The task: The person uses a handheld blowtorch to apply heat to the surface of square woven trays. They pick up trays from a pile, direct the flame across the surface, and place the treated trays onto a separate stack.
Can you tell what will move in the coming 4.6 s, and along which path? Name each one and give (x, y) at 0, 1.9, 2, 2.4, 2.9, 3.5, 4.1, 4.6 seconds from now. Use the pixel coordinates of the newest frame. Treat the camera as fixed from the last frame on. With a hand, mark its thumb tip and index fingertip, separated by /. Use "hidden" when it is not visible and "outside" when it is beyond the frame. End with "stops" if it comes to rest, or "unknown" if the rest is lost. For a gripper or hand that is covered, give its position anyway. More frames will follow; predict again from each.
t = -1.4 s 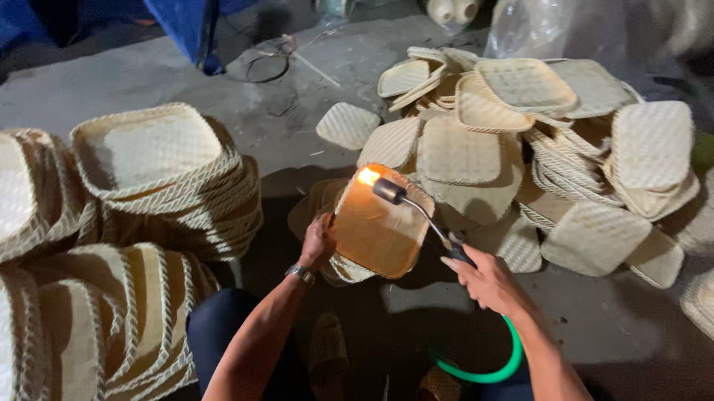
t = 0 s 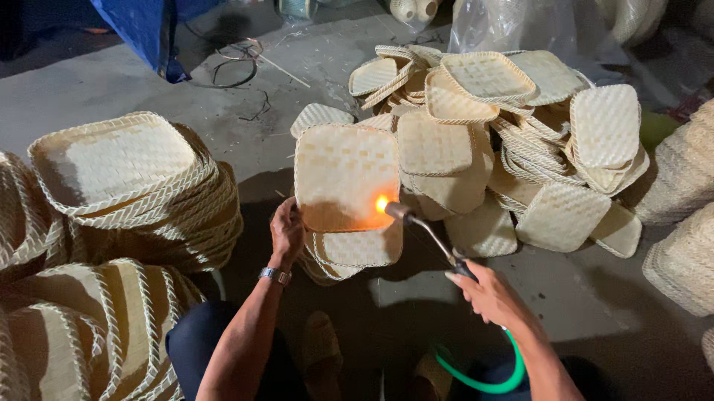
blowtorch with green hose: (435, 234) hidden hidden hidden (365, 204) (389, 216) (401, 155) (370, 187)
square woven tray: (347, 178) hidden hidden hidden (325, 200) (275, 161) (301, 178) (330, 190)
left hand: (296, 211)/(297, 197) (335, 232)/(316, 215) (330, 227)/(315, 211) (314, 233)/(308, 221) (275, 210)/(278, 200) (221, 185)/(231, 179) (244, 189)/(254, 184) (273, 199)/(280, 188)

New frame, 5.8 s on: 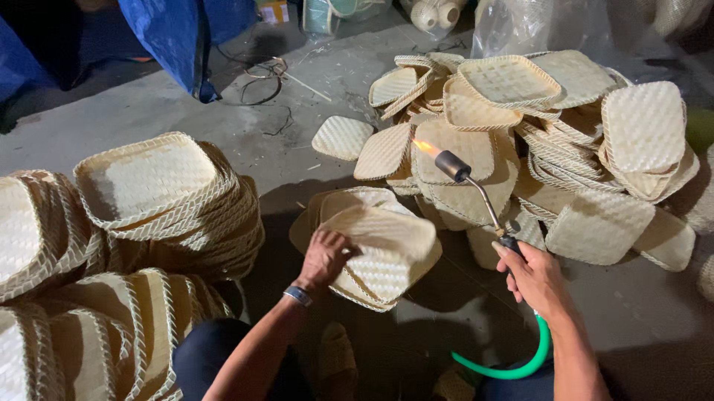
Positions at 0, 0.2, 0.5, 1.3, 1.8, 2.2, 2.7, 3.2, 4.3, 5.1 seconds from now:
blowtorch with green hose: (486, 203) (465, 209) (426, 214) (397, 218) (421, 206) (437, 198) (384, 233) (399, 249) (436, 189) (384, 232)
square woven tray: (379, 234) (357, 206) (340, 207) (322, 205) (321, 208) (317, 202) (324, 180) (288, 167) (304, 188) (318, 183)
left hand: (355, 251)/(349, 243) (323, 221)/(319, 218) (308, 220)/(305, 219) (290, 209)/(298, 211) (282, 210)/(291, 212) (267, 212)/(279, 213) (280, 206)/(293, 202) (255, 205)/(264, 189) (243, 203)/(255, 194) (279, 197)/(290, 195)
right hand: (498, 249)/(502, 270) (483, 259)/(484, 275) (455, 265)/(452, 271) (440, 271)/(435, 275) (451, 252)/(454, 265) (471, 244)/(471, 256) (428, 273)/(441, 281) (443, 286)/(441, 284) (471, 231)/(479, 250) (430, 269)/(436, 279)

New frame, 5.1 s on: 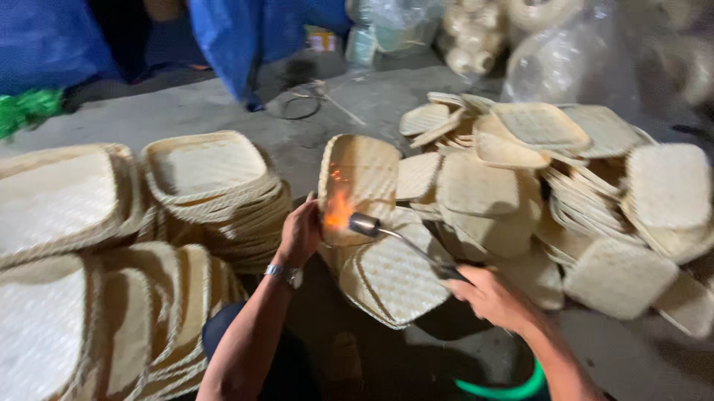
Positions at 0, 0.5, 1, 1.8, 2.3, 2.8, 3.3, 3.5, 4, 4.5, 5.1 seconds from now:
blowtorch with green hose: (411, 245) (500, 225) (495, 235) (523, 232) (535, 248) (502, 255) (473, 246) (433, 253) (473, 242) (479, 264) (451, 258)
square woven tray: (359, 189) (257, 127) (206, 170) (218, 164) stops
square woven tray: (407, 274) (407, 274) (407, 274) (407, 274) (403, 278) (413, 250) (395, 240) (396, 247) (387, 236) (378, 213) (372, 206)
left hand: (313, 202)/(324, 201) (262, 171)/(272, 163) (210, 215)/(211, 198) (324, 241)/(314, 229) (363, 284)/(363, 281) (367, 260)/(368, 251) (349, 244)/(344, 239) (355, 251)/(347, 246) (341, 247)/(338, 242) (338, 238)/(333, 234) (337, 236)/(331, 234)
right hand: (452, 285)/(456, 296) (528, 277)/(523, 270) (520, 281)/(516, 272) (535, 287)/(530, 302) (544, 302)/(540, 317) (519, 301)/(521, 322) (491, 291)/(493, 305) (457, 297)/(457, 305) (487, 284)/(495, 302) (496, 306)/(504, 326) (465, 299)/(469, 313)

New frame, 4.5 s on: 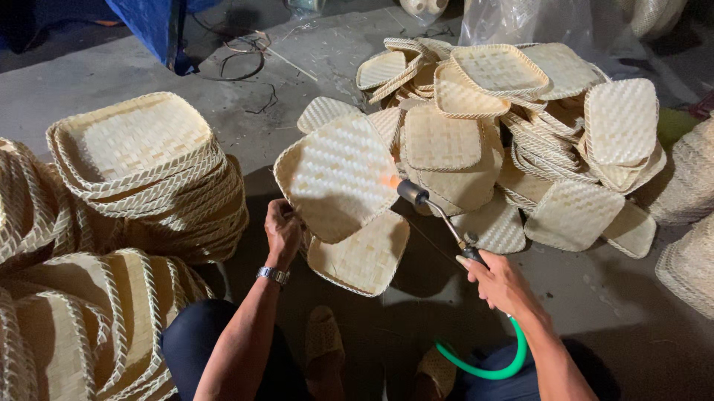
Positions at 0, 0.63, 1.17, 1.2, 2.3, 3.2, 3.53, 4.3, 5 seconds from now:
blowtorch with green hose: (446, 221) (418, 218) (393, 195) (396, 193) (475, 162) (382, 222) (381, 246) (397, 245) (384, 180)
square woven tray: (337, 178) (331, 170) (342, 174) (342, 174) (392, 219) (342, 209) (302, 178) (293, 173) (328, 194)
left hand: (298, 207)/(292, 204) (297, 206)/(290, 203) (307, 209)/(302, 207) (308, 209)/(302, 207) (385, 299)/(384, 300) (292, 208)/(295, 196) (254, 196)/(251, 182) (244, 199)/(238, 182) (280, 204)/(265, 182)
right hand: (464, 260)/(472, 279) (434, 258)/(439, 271) (420, 240)/(422, 247) (420, 241)/(421, 245) (442, 220)/(456, 222) (418, 261)/(423, 265) (416, 280)/(425, 282) (432, 277)/(454, 296) (413, 217)/(424, 232)

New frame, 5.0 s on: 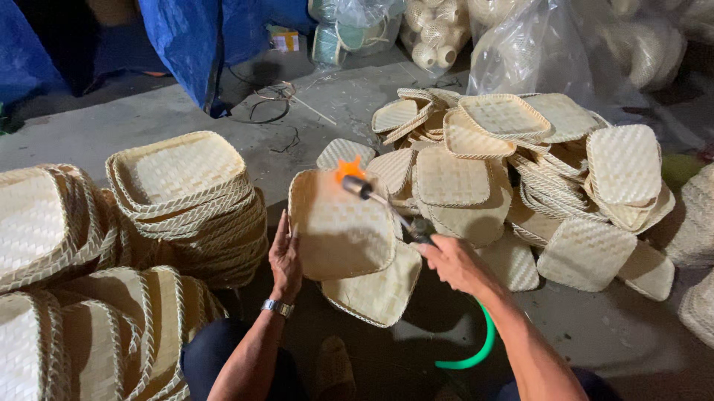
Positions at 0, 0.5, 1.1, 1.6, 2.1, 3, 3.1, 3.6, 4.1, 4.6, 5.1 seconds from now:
blowtorch with green hose: (394, 212) (444, 237) (465, 240) (425, 230) (384, 239) (417, 233) (417, 248) (434, 238) (450, 190) (434, 211) (391, 220)
square woven tray: (341, 224) (352, 255) (355, 236) (345, 230) (312, 183) (292, 157) (295, 158) (314, 174) (333, 198) (339, 205) (347, 211)
left hand: (297, 232)/(284, 212) (327, 258)/(319, 244) (321, 241)/(319, 236) (300, 231)/(312, 230) (272, 217)/(284, 210) (240, 209)/(253, 195) (244, 207)/(257, 194) (259, 208)/(274, 200) (274, 212)/(289, 205) (284, 213)/(299, 211) (298, 219)/(312, 213)
right hand: (420, 247)/(432, 261) (468, 271)/(473, 287) (483, 279)/(489, 301) (444, 276)/(449, 290) (429, 283)/(436, 298) (461, 288)/(465, 296) (461, 290)/(464, 297) (474, 278)/(482, 299) (482, 238)/(490, 261) (470, 256)/(473, 274) (431, 264)/(439, 279)

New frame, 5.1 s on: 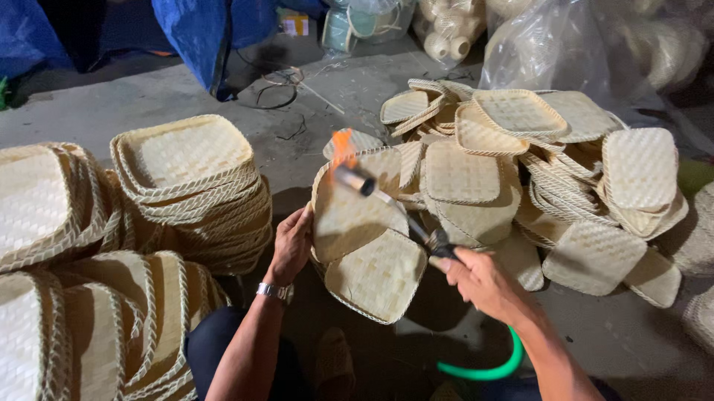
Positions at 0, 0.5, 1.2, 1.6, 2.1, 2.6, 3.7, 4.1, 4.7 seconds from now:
blowtorch with green hose: (404, 215) (430, 254) (491, 210) (486, 217) (480, 217) (507, 229) (439, 227) (442, 224) (469, 235)
square woven tray: (357, 203) (339, 187) (225, 119) (173, 149) (175, 144) stops
square woven tray: (376, 275) (376, 275) (376, 275) (376, 275) (376, 275) (374, 273) (376, 232) (376, 232) (373, 213)
left hand: (307, 209)/(321, 203) (288, 200)/(302, 195) (242, 157)/(258, 148) (197, 198)/(190, 169) (244, 188)/(234, 162) (342, 285)/(336, 266) (326, 235)/(323, 237) (326, 236)/(322, 240) (320, 232)/(320, 234)
right hand: (444, 263)/(450, 278) (456, 285)/(469, 305) (514, 262)/(512, 263) (508, 266)/(504, 261) (504, 268)/(505, 280) (517, 276)/(516, 295) (457, 263)/(464, 279) (458, 260)/(474, 277) (485, 270)/(498, 292)

